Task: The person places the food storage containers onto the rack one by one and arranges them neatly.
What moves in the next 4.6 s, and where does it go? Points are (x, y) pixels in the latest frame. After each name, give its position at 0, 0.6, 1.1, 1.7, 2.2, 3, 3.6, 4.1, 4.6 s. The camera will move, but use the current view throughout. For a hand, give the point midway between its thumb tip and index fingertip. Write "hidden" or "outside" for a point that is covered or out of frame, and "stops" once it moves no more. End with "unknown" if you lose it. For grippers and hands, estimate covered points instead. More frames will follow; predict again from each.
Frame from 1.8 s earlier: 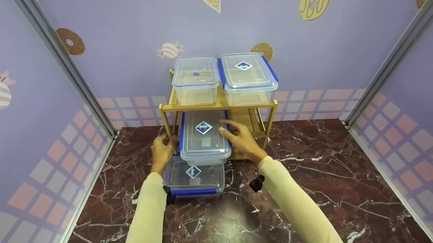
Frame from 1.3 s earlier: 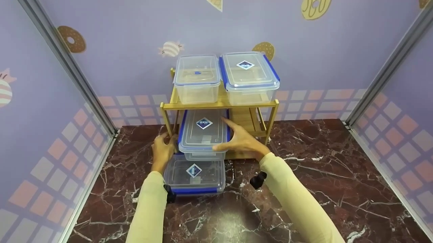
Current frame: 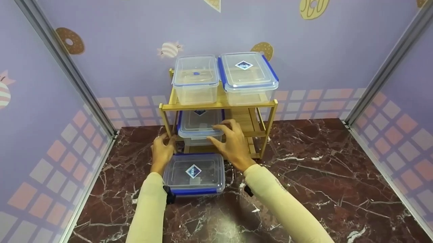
clear food container with blue-clipped lid: (194, 174) (194, 174) (194, 174) (194, 174) (194, 174) (194, 174) (200, 176) (202, 178) (209, 179)
right hand: (209, 130) (208, 128) (207, 127) (211, 138) (209, 152) (210, 154) (216, 159) (217, 160) (225, 161)

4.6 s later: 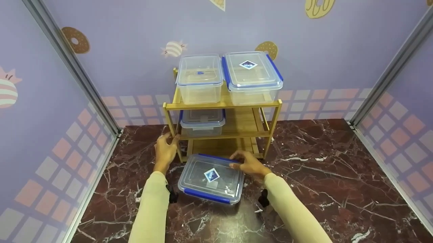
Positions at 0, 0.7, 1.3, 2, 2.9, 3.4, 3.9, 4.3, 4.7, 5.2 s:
clear food container with blue-clipped lid: (212, 179) (228, 180) (229, 180) (239, 182) (246, 181) (243, 181) (244, 182) (246, 182) (251, 178) (252, 168)
right hand: (228, 160) (244, 163) (236, 160) (248, 163) (257, 168) (255, 171) (256, 172) (258, 172) (264, 169) (267, 160)

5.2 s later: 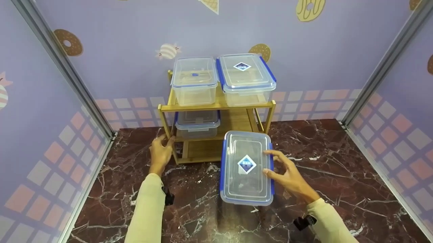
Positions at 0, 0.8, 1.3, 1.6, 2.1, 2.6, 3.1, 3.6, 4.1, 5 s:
clear food container with blue-clipped lid: (247, 168) (245, 150) (244, 144) (245, 141) (245, 139) (246, 139) (245, 134) (244, 130) (244, 126) hidden
right hand: (262, 160) (259, 142) (258, 135) (258, 131) (255, 131) (255, 137) (256, 135) (255, 132) (250, 132) unknown

